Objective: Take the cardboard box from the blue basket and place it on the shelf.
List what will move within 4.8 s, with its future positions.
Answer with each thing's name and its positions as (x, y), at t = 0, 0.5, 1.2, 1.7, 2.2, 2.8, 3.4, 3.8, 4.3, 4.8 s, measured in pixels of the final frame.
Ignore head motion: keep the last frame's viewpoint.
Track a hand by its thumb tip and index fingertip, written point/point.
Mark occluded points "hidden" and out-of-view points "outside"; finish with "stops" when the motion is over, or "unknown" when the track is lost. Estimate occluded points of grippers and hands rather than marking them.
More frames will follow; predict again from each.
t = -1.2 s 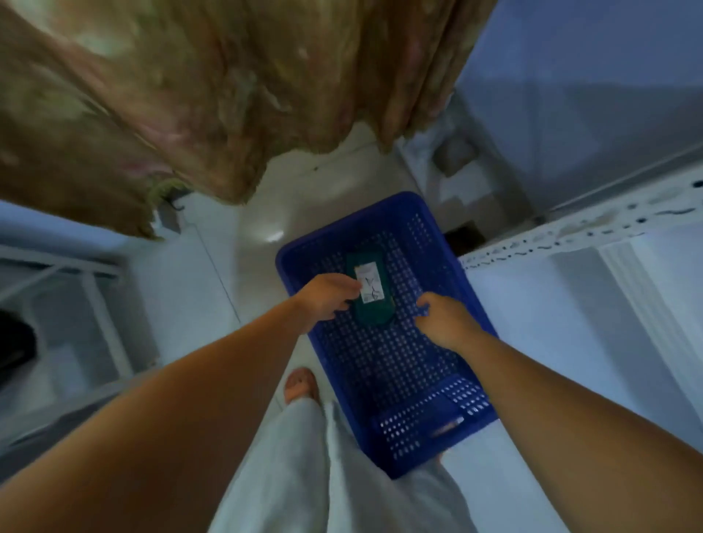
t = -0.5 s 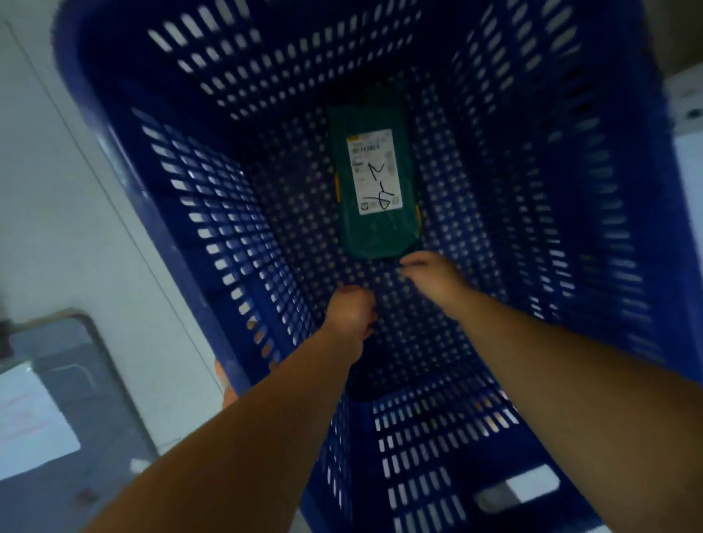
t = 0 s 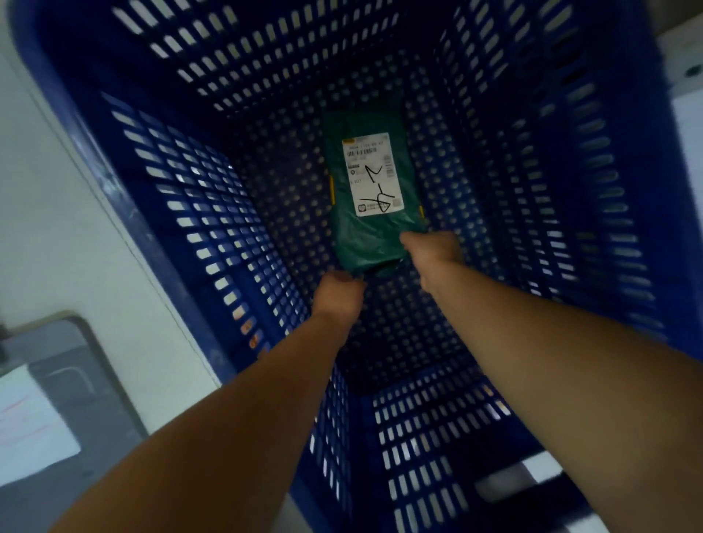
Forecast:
green plastic parcel labeled 2-4: (372, 185) (421, 283) hidden hidden hidden hidden hidden hidden hidden hidden
left hand: (356, 283)/(363, 286) (376, 317)/(429, 221) unknown
right hand: (400, 235)/(405, 245) (496, 272)/(487, 269) outside unknown

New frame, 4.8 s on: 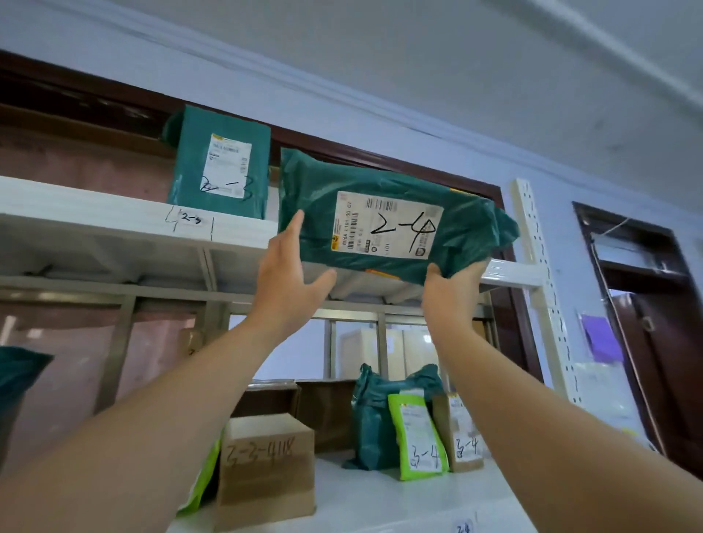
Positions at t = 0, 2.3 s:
green plastic parcel labeled 2-4: (390, 223) (435, 232)
left hand: (332, 267)/(300, 207) (407, 234)/(391, 234)
right hand: (433, 263)/(474, 242) (466, 243)/(463, 242)

